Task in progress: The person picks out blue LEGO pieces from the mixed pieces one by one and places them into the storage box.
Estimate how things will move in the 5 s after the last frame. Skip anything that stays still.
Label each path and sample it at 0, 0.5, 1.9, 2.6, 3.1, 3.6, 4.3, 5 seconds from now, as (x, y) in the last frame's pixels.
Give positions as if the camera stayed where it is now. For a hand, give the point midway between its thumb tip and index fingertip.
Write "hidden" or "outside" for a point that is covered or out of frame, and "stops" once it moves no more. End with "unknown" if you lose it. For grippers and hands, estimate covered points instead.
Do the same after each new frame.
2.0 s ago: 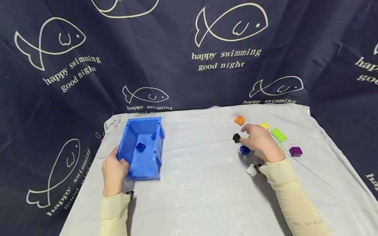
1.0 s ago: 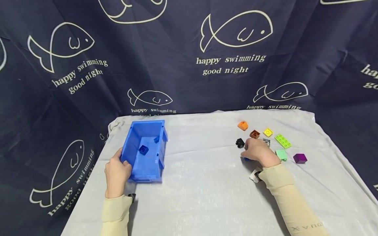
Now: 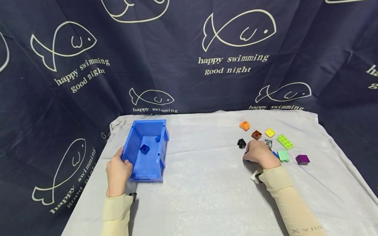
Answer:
dark blue LEGO brick: (247, 154) (247, 154) (238, 146) (228, 142) (216, 138) (200, 131) (175, 127) (154, 128)
right hand: (251, 157) (251, 157) (240, 148) (229, 144) (216, 140) (201, 133) (177, 129) (154, 130)

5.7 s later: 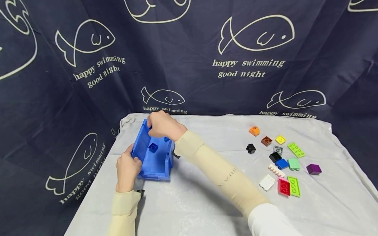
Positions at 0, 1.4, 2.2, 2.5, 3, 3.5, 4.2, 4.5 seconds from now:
right hand: (155, 131) (150, 138) (150, 138) (150, 138) (151, 137) (155, 132) (179, 123) (195, 119)

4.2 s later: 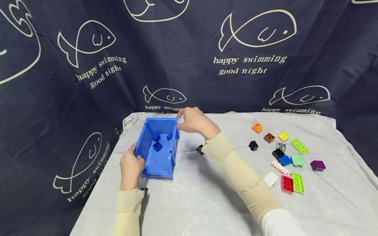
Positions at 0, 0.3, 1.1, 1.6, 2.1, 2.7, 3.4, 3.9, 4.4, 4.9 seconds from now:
right hand: (181, 122) (196, 118) (246, 121) (276, 127) (297, 145) (293, 160) (292, 165) stops

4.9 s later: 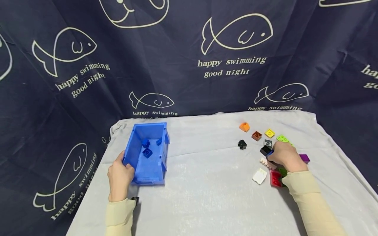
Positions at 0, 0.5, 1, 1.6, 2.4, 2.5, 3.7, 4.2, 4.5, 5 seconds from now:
bright blue LEGO brick: (270, 154) (271, 150) (262, 142) (241, 132) (204, 120) (196, 118) (143, 125) hidden hidden hidden
right hand: (279, 162) (277, 156) (266, 143) (244, 133) (207, 120) (199, 118) (145, 125) (145, 134) stops

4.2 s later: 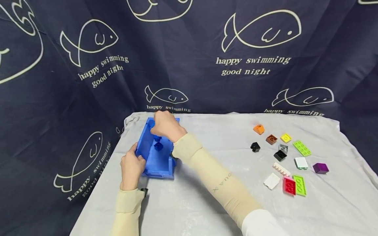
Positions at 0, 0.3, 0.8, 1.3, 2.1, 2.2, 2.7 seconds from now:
right hand: (159, 128) (158, 130) (157, 131) (156, 134) (156, 138) (156, 138) (156, 135)

